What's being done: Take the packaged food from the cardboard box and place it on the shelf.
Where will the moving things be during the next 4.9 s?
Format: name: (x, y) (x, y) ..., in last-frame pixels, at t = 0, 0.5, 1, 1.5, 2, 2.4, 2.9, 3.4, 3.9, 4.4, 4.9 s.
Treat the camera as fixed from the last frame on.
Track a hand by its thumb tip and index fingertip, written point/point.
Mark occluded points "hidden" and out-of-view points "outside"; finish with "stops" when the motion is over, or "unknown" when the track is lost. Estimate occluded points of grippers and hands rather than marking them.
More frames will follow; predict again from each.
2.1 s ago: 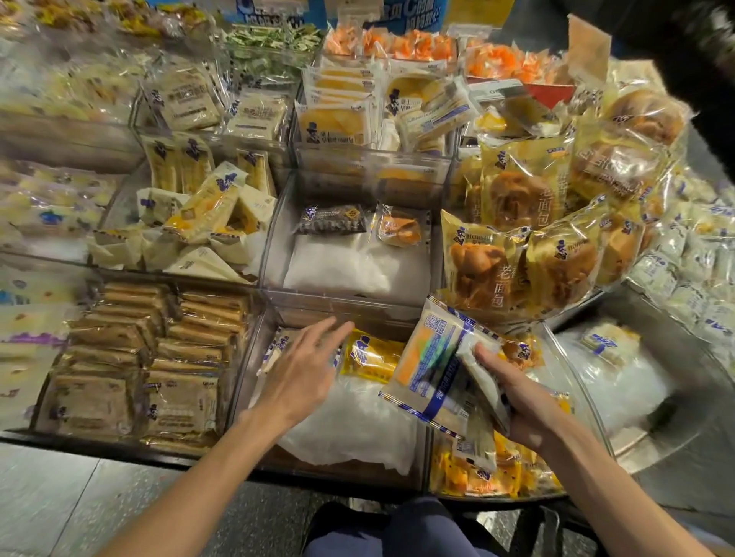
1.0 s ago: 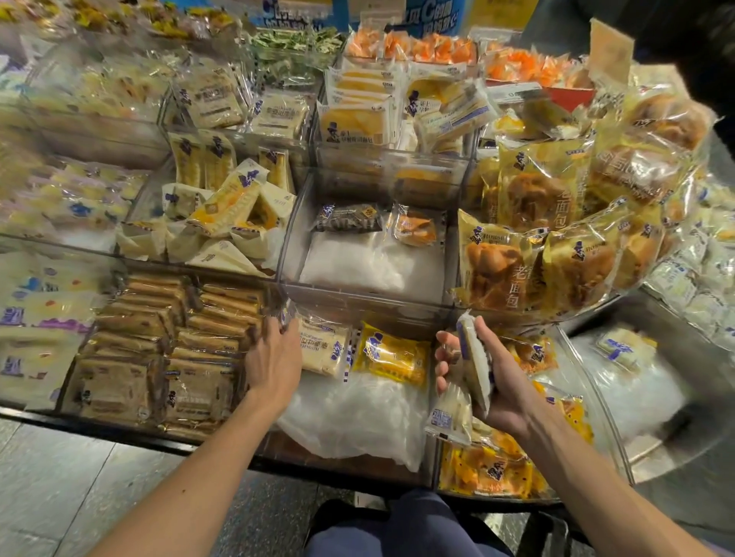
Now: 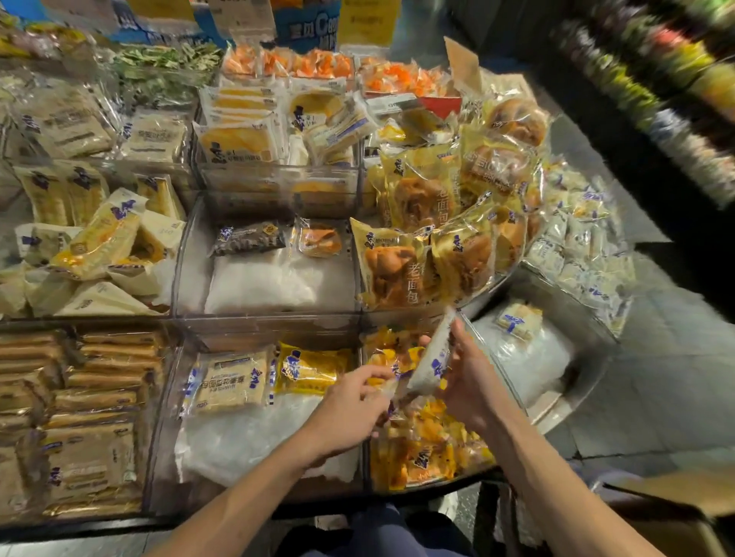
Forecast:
slim white snack packet: (433, 358) (471, 361) (505, 323) (540, 252) (532, 262) (532, 262) (532, 262) (532, 262) hidden hidden hidden
slim white snack packet: (402, 390) (569, 354) (606, 324) (621, 311) (626, 294) (642, 294) (642, 294) (642, 294) hidden hidden hidden
left hand: (384, 393)/(397, 374) (471, 357)/(479, 352) (545, 316)/(540, 319) (590, 243)/(574, 241) (640, 268)/(613, 261) (617, 267)/(618, 250) (590, 280)/(582, 276) outside outside outside outside
right hand: (450, 319)/(425, 326) (556, 322)/(556, 334) (603, 299)/(588, 304) (632, 286)/(626, 294) (633, 279)/(618, 285) (634, 250)/(634, 254) (605, 263)/(612, 258) outside outside outside outside

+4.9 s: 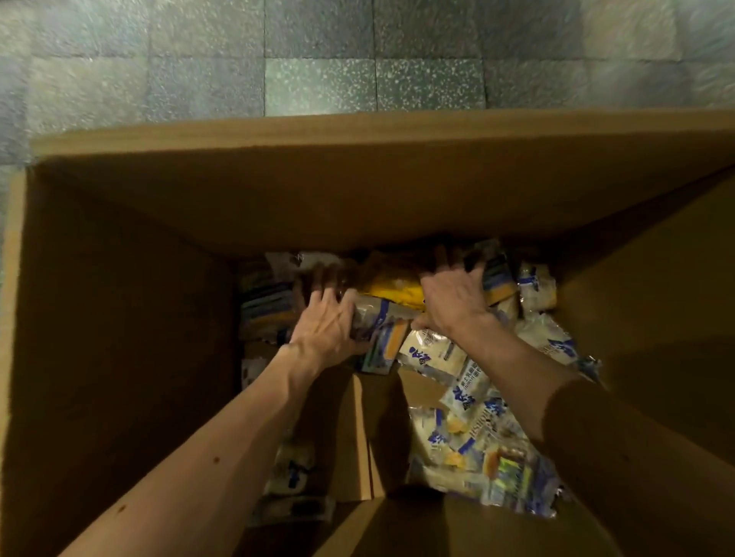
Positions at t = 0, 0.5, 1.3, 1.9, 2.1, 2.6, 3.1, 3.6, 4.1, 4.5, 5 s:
bright yellow cake packet: (394, 286) (401, 325) (433, 338) hidden hidden hidden hidden hidden hidden hidden hidden
beige square toast packet: hidden (352, 311) (365, 332) hidden hidden hidden hidden hidden hidden hidden hidden
beige square toast packet: (382, 336) (385, 365) (389, 397) hidden hidden hidden hidden hidden hidden hidden hidden
left hand: (373, 342)/(351, 288) (380, 371)/(329, 296) (367, 379)/(339, 339) unknown
right hand: (409, 327)/(428, 288) (426, 359)/(424, 294) (465, 375)/(469, 316) unknown

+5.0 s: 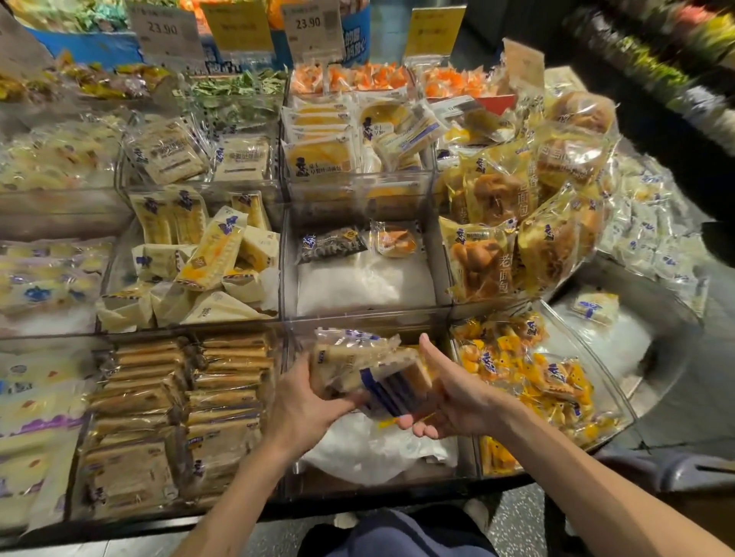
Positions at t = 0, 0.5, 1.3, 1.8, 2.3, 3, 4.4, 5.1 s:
beige square toast packet: (345, 362) (359, 384) (329, 434) stops
beige square toast packet: (393, 386) (454, 396) (452, 386) (440, 386) (415, 436) (331, 362) hidden hidden
left hand: (373, 396)/(342, 353) (366, 372)/(363, 364) (335, 442)/(320, 454) (331, 442)/(292, 452) (401, 397)/(377, 364) (331, 389)/(307, 359) outside outside
right hand: (417, 341)/(393, 409) (471, 382)/(459, 365) (465, 369)/(455, 357) (452, 372)/(443, 358) (405, 415)/(401, 374) (351, 365)/(366, 358) outside outside

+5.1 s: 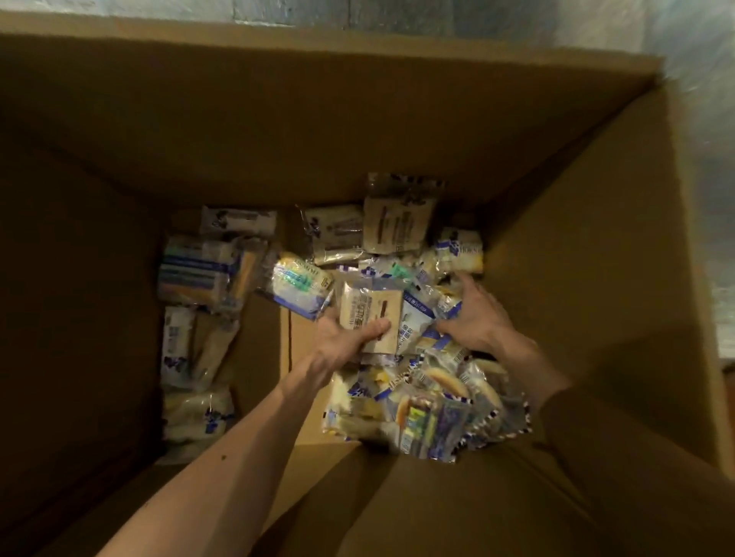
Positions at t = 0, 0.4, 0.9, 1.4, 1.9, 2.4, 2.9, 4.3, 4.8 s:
beige square toast packet: (370, 316) (360, 324) (242, 315) hidden hidden hidden hidden outside outside
small white and yellow cake packet: hidden (452, 306) (366, 291) hidden hidden hidden hidden hidden hidden
left hand: (386, 327)/(366, 318) (375, 340)/(360, 326) (256, 352)/(234, 320) unknown
right hand: (434, 326)/(456, 269) (435, 322)/(438, 281) (363, 307)/(376, 255) unknown

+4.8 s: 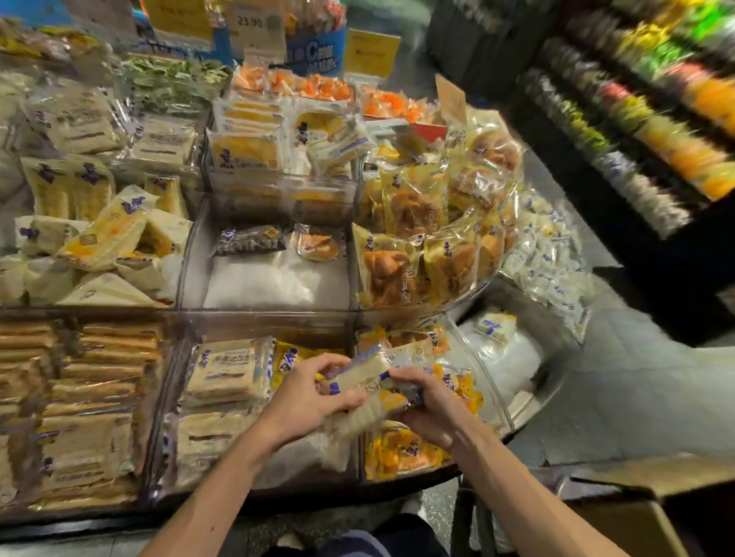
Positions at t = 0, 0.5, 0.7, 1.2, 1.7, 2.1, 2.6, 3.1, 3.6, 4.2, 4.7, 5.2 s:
small white and yellow cake packet: (362, 390) (492, 353) (522, 339) (470, 328) (482, 330) (473, 334) (464, 332) stops
slim white snack packet: (411, 358) (537, 344) (554, 338) (508, 316) (543, 321) (545, 318) (560, 318) (544, 281) (534, 270) (538, 278) stops
cake packet with green label: hidden (564, 356) (584, 343) (538, 316) (578, 319) (582, 318) (600, 319) (626, 305) (635, 301) (617, 306) (549, 345) (511, 350)
left hand: (367, 396)/(355, 361) (490, 361)/(475, 339) (546, 364)/(512, 323) (484, 342)/(459, 315) (492, 342)/(472, 311) (488, 350)/(465, 327) (560, 326)/(550, 309) (562, 271)/(552, 261) (546, 264)/(538, 268) (594, 266)/(576, 266) (510, 346)/(509, 336) (472, 355)/(467, 347)
right hand: (384, 374)/(372, 377) (531, 353)/(504, 351) (551, 340)/(528, 344) (521, 312)/(503, 316) (558, 316)/(543, 319) (560, 314)/(549, 317) (567, 316)/(555, 322) (606, 303)/(581, 311) (619, 301)/(592, 307) (595, 308)/(573, 314) (546, 363)/(540, 349) (499, 349)/(503, 340)

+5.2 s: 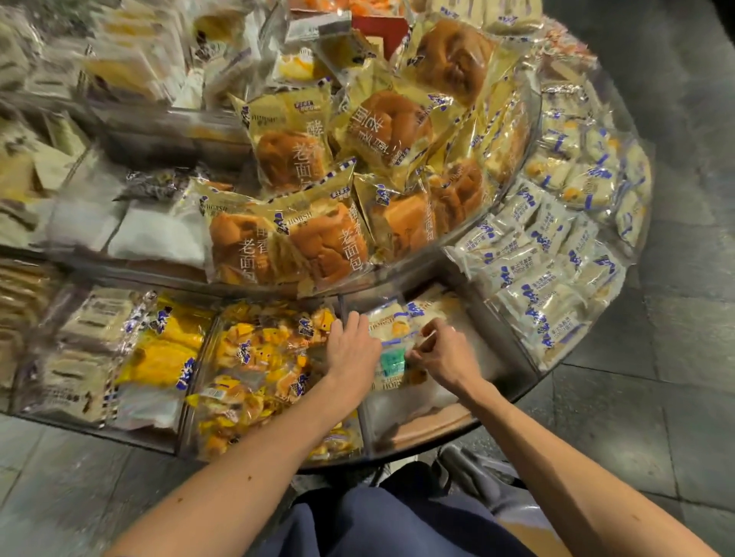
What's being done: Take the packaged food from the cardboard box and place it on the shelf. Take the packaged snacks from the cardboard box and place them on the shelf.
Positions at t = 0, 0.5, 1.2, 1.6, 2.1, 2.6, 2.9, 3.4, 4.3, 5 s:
beige toast packets: hidden hidden outside outside outside outside outside outside (298, 299) (164, 336)
beige toast packet bunched with a cake packet: hidden hidden outside outside outside outside outside outside (380, 301) (249, 349)
left hand: (360, 354)/(364, 343) (580, 450)/(555, 436) outside outside outside outside outside outside (292, 301)/(292, 286) (151, 332)/(177, 329)
right hand: (407, 353)/(421, 342) (566, 483)/(572, 502) outside outside outside outside outside outside (354, 323)/(362, 314) (224, 369)/(229, 364)

